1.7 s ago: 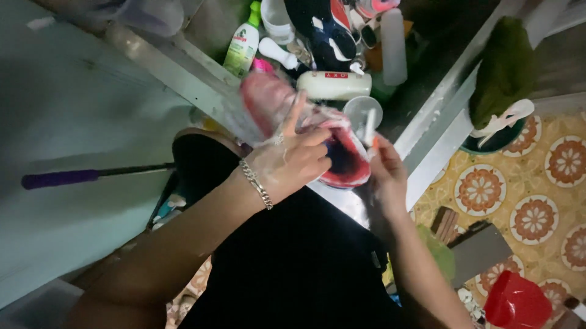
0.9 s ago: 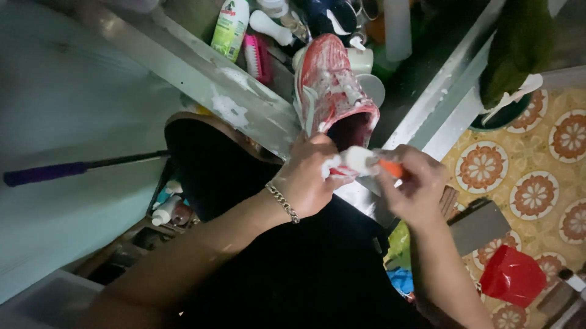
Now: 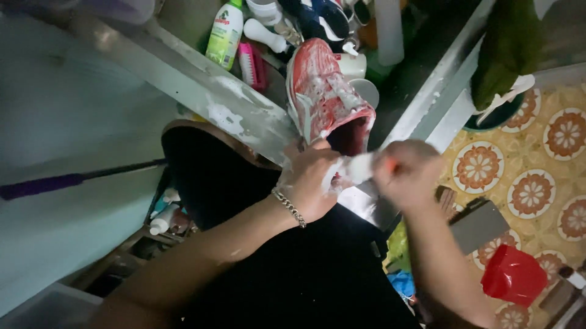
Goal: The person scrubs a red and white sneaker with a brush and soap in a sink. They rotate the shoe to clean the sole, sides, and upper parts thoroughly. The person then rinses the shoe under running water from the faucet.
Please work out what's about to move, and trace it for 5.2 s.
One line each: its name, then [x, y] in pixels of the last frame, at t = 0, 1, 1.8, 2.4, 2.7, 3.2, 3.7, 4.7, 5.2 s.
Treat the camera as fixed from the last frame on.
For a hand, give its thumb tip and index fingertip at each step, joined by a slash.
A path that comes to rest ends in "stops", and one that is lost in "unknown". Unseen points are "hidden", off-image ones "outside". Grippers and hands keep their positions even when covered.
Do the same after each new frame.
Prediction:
red and white sneaker: [330, 105] [304, 115] [284, 127] [280, 130] [279, 124] [279, 75] [293, 68] outside [379, 12]
red and white sneaker: [320, 18] [320, 18] [320, 18] [320, 18] [320, 18] [320, 18] [320, 18] [301, 6] [320, 62]
white scrub brush with orange handle: [371, 166] [366, 154] [300, 195] [294, 182] [391, 87] [304, 135] [186, 200] [315, 93] [357, 59]
left hand: [342, 181]/[341, 177] [320, 198]/[314, 165] [301, 210]/[292, 194] [297, 211]/[286, 197] [292, 189]/[287, 161] [297, 105]/[282, 81] [313, 96]/[301, 70] outside [339, 133]/[335, 106]
right hand: [375, 153]/[381, 171] [374, 144]/[377, 166] [308, 173]/[330, 185] [305, 159]/[315, 168] [400, 86]/[385, 102] unknown

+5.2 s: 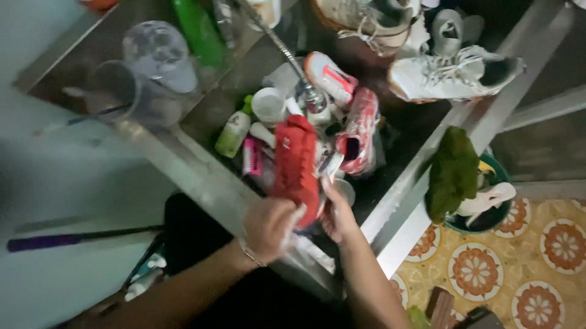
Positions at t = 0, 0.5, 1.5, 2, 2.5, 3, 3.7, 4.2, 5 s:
red and white sneaker: [297, 170] [307, 235] [255, 230] [254, 226] [263, 219] [266, 225] [263, 220] [233, 197] [235, 199]
white scrub brush with orange handle: [331, 168] hidden hidden [286, 228] [261, 234] [291, 215] [249, 247] [327, 193] [331, 200]
small soap bottle with white pump: hidden [307, 144] [307, 144] [307, 144] [307, 144] [307, 144] [307, 144] [307, 144] [319, 136]
left hand: [304, 232]/[302, 209] [287, 243]/[260, 224] [254, 224]/[253, 222] [260, 244]/[245, 240] [264, 244]/[250, 243] [268, 246]/[256, 237] [245, 235]/[238, 223] [227, 202]/[225, 189] [214, 194]/[219, 195]
right hand: [322, 174]/[312, 177] [325, 216]/[319, 212] [322, 189]/[329, 186] [295, 236]/[300, 225] [270, 242]/[276, 233] [300, 221]/[308, 213] [259, 251]/[265, 248] [328, 181]/[331, 173] [316, 139]/[319, 126]

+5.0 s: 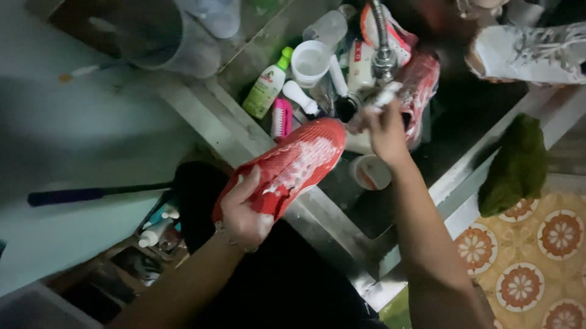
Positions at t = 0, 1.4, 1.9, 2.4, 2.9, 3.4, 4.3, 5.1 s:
red and white sneaker: [282, 174] [283, 181] [283, 182] [288, 186] [285, 187] [333, 208] [336, 212] [334, 207]
white scrub brush with orange handle: [367, 175] [367, 175] [372, 176] [377, 178] [384, 181] [318, 238] [321, 242] [374, 218]
small soap bottle with white pump: [371, 110] [305, 207] [353, 198] [359, 122] stops
left hand: [259, 166]/[263, 167] [254, 157]/[272, 159] [249, 155]/[276, 158] [254, 161]/[273, 165] [251, 165]/[268, 167] [297, 181]/[334, 195] [267, 177]/[342, 191] [266, 192]/[331, 188]
right hand: [368, 112]/[373, 98] [289, 217]/[301, 193] [334, 185]/[368, 157] [365, 170]/[368, 166] [386, 192]/[390, 180] [308, 251]/[321, 246] [319, 252]/[328, 251] [372, 230]/[378, 227]

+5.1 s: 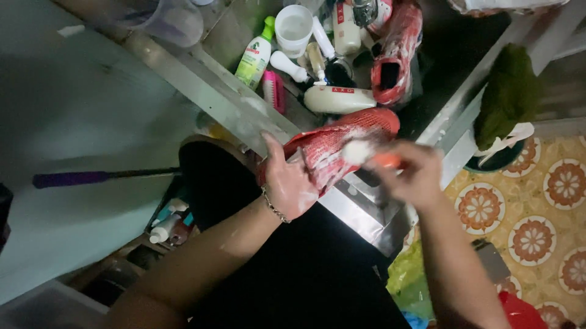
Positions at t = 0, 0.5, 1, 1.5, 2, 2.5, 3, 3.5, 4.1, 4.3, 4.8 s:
red and white sneaker: [330, 151] [334, 149] [326, 150] [330, 152] [328, 150] [326, 150] [296, 151] [287, 154] [307, 164] [308, 164] [313, 164]
white scrub brush with orange handle: [370, 155] [344, 175] [388, 143] [404, 131] [366, 155] [358, 161] [370, 128] [370, 135] [369, 148] [351, 164] [343, 169]
left hand: [261, 142]/[325, 136] [257, 136]/[327, 135] [270, 137]/[325, 129] [275, 140]/[323, 130] [275, 140]/[320, 132] [282, 133]/[318, 133] [318, 165]/[315, 145] [255, 195]/[260, 197] [304, 168]/[306, 160] [313, 168]/[314, 157] [331, 165]/[332, 147]
right hand: [369, 165]/[374, 161] [342, 177]/[347, 168] [386, 147]/[385, 146] [402, 138]/[406, 136] [362, 161]/[367, 152] [360, 165]/[360, 162] [370, 131]/[372, 134] [361, 136]/[357, 125] [366, 156]/[371, 147] [353, 173]/[356, 167] [344, 174]/[345, 167]

